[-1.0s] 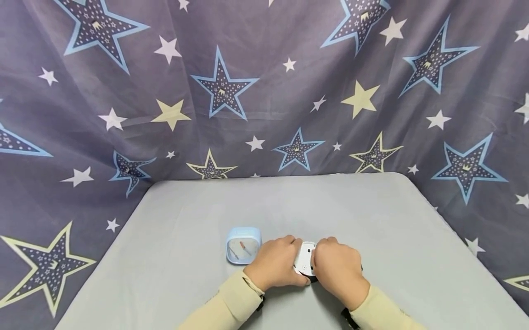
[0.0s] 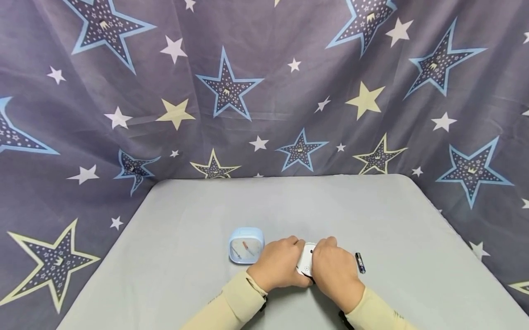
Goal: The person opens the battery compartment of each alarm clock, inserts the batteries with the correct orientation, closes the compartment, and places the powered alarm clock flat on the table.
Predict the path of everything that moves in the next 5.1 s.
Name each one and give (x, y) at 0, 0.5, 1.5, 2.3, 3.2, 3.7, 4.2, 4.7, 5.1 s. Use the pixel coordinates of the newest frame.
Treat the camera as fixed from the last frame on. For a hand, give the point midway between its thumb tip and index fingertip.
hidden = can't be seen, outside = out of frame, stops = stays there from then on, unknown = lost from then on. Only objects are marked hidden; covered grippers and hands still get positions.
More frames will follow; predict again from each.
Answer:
white battery cover: hidden hidden (319, 257) (323, 250) (333, 241) (335, 249) stops
right hand: (316, 256) (316, 255) (315, 252) (320, 245) (330, 239) (333, 246) (334, 248) (333, 248) (337, 243)

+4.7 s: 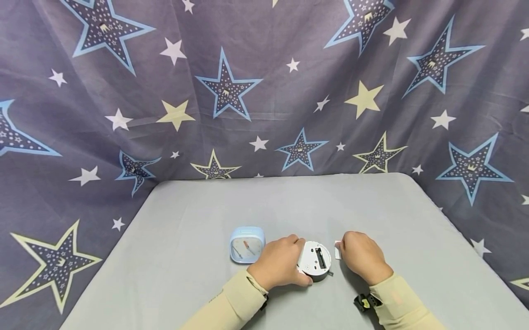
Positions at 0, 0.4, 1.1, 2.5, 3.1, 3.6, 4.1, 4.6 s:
black AA battery: hidden hidden hidden (347, 233) (336, 232) (330, 236) (324, 245) (324, 249)
right hand: (333, 247) (338, 241) (349, 245) (336, 231) (326, 227) (320, 234) (316, 244) (313, 250)

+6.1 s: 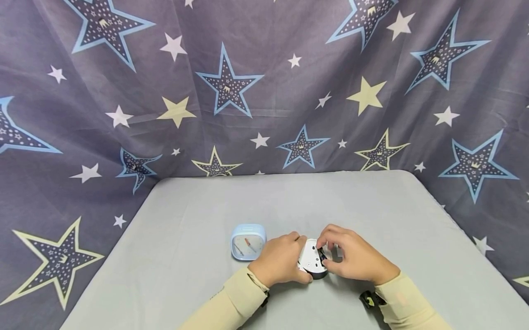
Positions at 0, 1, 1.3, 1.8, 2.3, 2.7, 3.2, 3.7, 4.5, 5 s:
right hand: (315, 253) (310, 249) (309, 249) (309, 250) (309, 250) (309, 250) (309, 251) (309, 251) (309, 248) (327, 234)

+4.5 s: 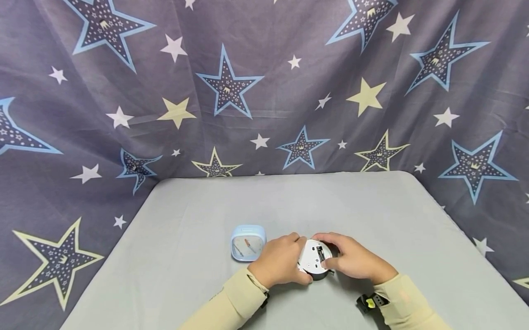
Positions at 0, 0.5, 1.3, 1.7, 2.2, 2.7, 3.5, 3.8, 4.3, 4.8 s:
white battery cover: hidden (340, 252) (341, 250) (339, 250) (337, 250) (335, 246) (327, 250) (325, 253) stops
right hand: (309, 249) (327, 235) (333, 244) (332, 242) (332, 241) (329, 239) (322, 243) (319, 245) (318, 248) (316, 248)

